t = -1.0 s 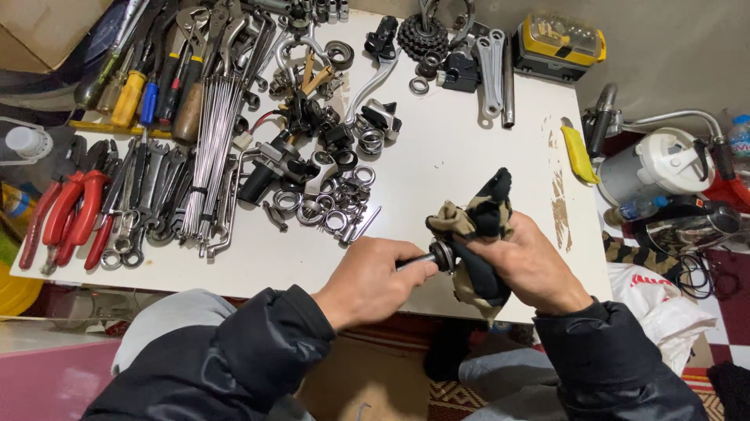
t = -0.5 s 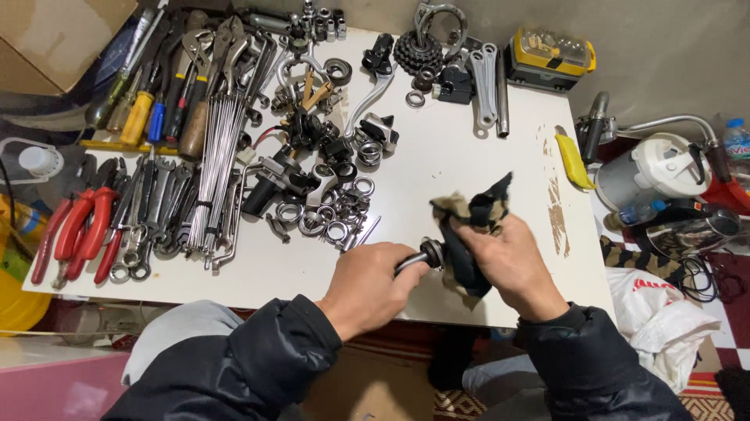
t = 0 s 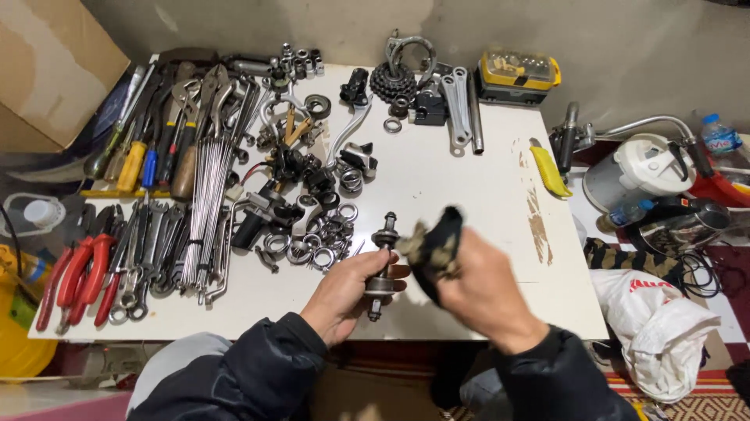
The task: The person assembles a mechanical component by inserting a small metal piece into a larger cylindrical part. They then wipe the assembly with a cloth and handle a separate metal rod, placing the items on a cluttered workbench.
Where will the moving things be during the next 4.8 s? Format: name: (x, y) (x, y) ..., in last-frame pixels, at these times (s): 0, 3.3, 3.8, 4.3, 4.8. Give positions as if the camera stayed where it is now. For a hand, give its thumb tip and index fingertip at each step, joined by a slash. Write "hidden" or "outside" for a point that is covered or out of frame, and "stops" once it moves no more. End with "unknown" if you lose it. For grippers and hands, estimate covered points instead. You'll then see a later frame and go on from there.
camouflage cloth: (434, 251) hidden hidden (384, 277) (431, 227)
dark metal axle with bearing cups: (382, 267) (446, 67) (439, 68) (433, 78) (433, 78)
left hand: (389, 252)/(399, 258) (433, 75)/(432, 75) (433, 77)/(429, 71) (414, 74)/(406, 76) (407, 233)/(416, 243)

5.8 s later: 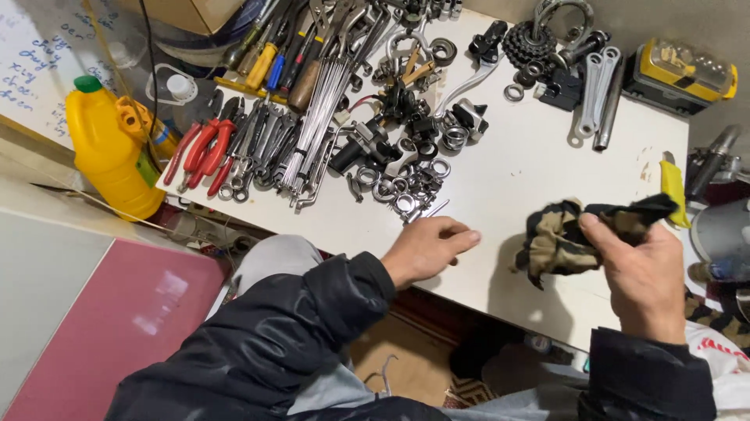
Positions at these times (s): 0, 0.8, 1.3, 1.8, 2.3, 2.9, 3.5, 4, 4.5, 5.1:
camouflage cloth: (580, 237) (515, 240) (512, 233) (503, 242) (518, 248) (524, 251) (502, 265) stops
quick-release bolt with silver lever: (424, 210) (424, 210) (424, 210) (430, 203) (431, 208) (446, 220) (458, 219) (464, 214) (460, 217) (471, 221)
left hand: (479, 237)/(473, 237) (420, 262)/(413, 245) (415, 218)/(404, 213) (418, 215)/(408, 203) (416, 220)/(408, 207) (433, 227)/(433, 214) (461, 231)/(460, 211) (470, 223)/(463, 213) (465, 216)/(460, 213) (466, 217)/(461, 233)
right hand: (586, 215)/(590, 216) (492, 259)/(498, 232) (489, 233)/(504, 223) (482, 276)/(498, 228) (486, 254)/(502, 226) (487, 213)/(490, 206) (480, 204)/(478, 227) (488, 202)/(487, 231) (477, 214)/(483, 234) (480, 226)/(470, 215)

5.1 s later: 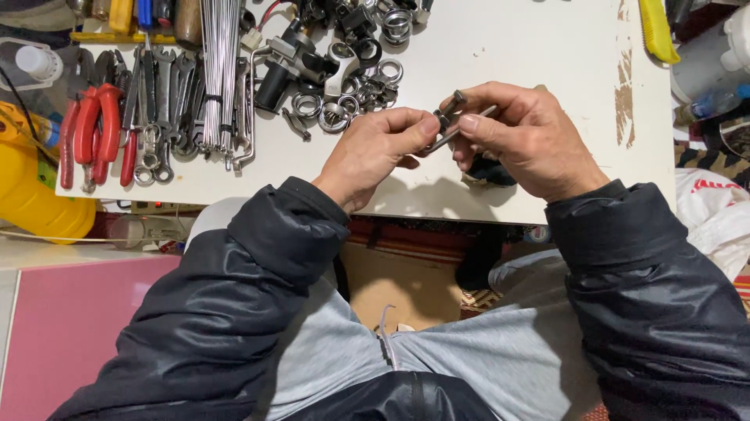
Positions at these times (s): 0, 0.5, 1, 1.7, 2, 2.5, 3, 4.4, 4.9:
quick-release bolt with silver lever: (445, 122) (440, 110) (432, 111) (434, 110) (429, 115) (439, 133) (448, 127) (441, 128) (446, 135)
left hand: (438, 120)/(437, 142) (427, 104)/(434, 123) (433, 91)/(420, 127) (411, 63)/(434, 56) (422, 90)/(433, 86) (437, 102)/(442, 112) (451, 118)/(453, 112) (447, 125)/(443, 104) (448, 132)/(447, 110)
right hand: (458, 123)/(442, 115) (466, 123)/(467, 108) (456, 128)/(457, 119) (453, 129)/(442, 154) (438, 137)/(437, 155) (439, 161)/(446, 163) (450, 148)/(448, 130) (448, 144)/(447, 128) (455, 158)/(448, 142)

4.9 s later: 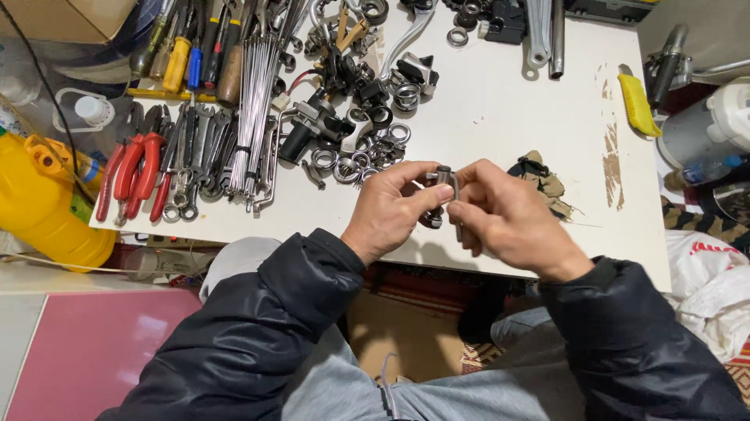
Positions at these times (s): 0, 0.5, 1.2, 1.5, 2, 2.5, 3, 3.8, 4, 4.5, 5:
quick-release bolt with silver lever: (444, 192) (444, 191) (438, 196) (435, 194) (428, 186) (431, 183) (427, 172) (420, 182) (416, 176) (420, 185) (426, 193)
left hand: (446, 190)/(445, 171) (444, 185)/(443, 165) (441, 181)/(446, 169) (439, 179)/(447, 166) (427, 164)/(438, 160) (429, 167)/(434, 162) (426, 159)/(430, 141) (432, 162)/(435, 157) (433, 162)/(439, 167) (418, 148)/(431, 162) (432, 159)/(438, 163)
right hand: (452, 213)/(446, 198) (452, 207)/(448, 198) (444, 220)/(445, 195) (451, 207)/(444, 191) (451, 199)/(441, 186) (437, 207)/(440, 194) (423, 231)/(433, 183) (423, 192)/(424, 187) (414, 202)/(413, 204) (414, 206)/(410, 193) (429, 207)/(420, 203)

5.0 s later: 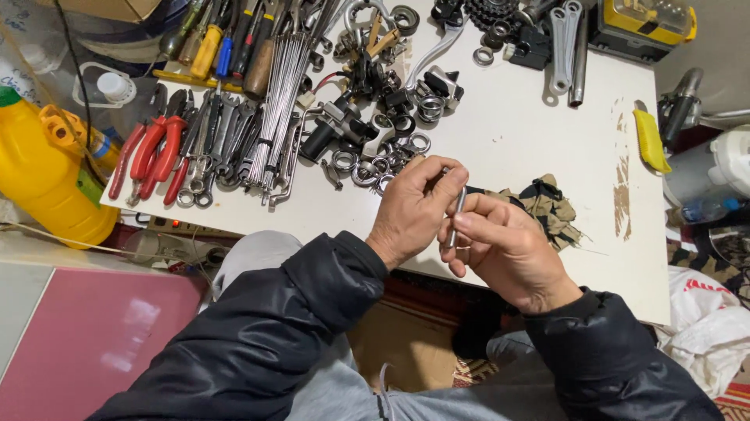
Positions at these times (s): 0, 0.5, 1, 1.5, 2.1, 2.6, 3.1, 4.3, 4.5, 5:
quick-release bolt with silver lever: (455, 205) (459, 208) (459, 202) (450, 209) (457, 206) (457, 207) (451, 207) (440, 194) (442, 188) (466, 190)
left hand: (466, 173)/(469, 177) (462, 172)/(464, 182) (460, 172)/(461, 183) (453, 174)/(461, 186) (448, 170)/(458, 191) (452, 168)/(460, 187) (449, 166)/(457, 189) (427, 158)/(447, 188) (428, 148)/(444, 174) (467, 183)/(472, 155)
right hand: (457, 219)/(447, 214) (452, 227)/(460, 218) (443, 227)/(450, 220) (449, 233)/(450, 227) (468, 225)/(465, 216) (445, 243)/(447, 234) (447, 236)/(451, 229) (458, 197)/(455, 218) (456, 196)/(443, 225) (487, 188)/(467, 210)

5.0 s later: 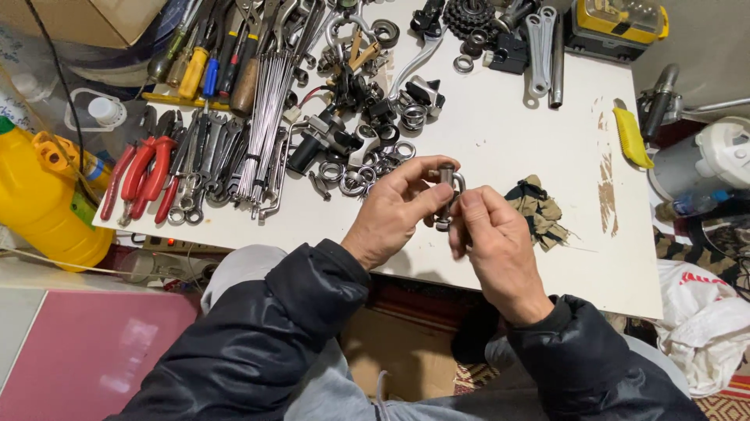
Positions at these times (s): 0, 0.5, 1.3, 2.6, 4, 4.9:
quick-release bolt with silver lever: (448, 194) (449, 201) (453, 214) (453, 227) (448, 223) (441, 224)
left hand: (448, 187)/(453, 160) (452, 194)/(452, 172) (454, 199)/(455, 186) (456, 212)/(455, 198) (449, 203)/(452, 194) (446, 197)/(453, 204)
right hand: (468, 191)/(451, 213) (459, 206)/(453, 188) (460, 220)/(453, 214) (461, 229)/(454, 227) (452, 244)/(453, 221) (461, 235)/(457, 221)

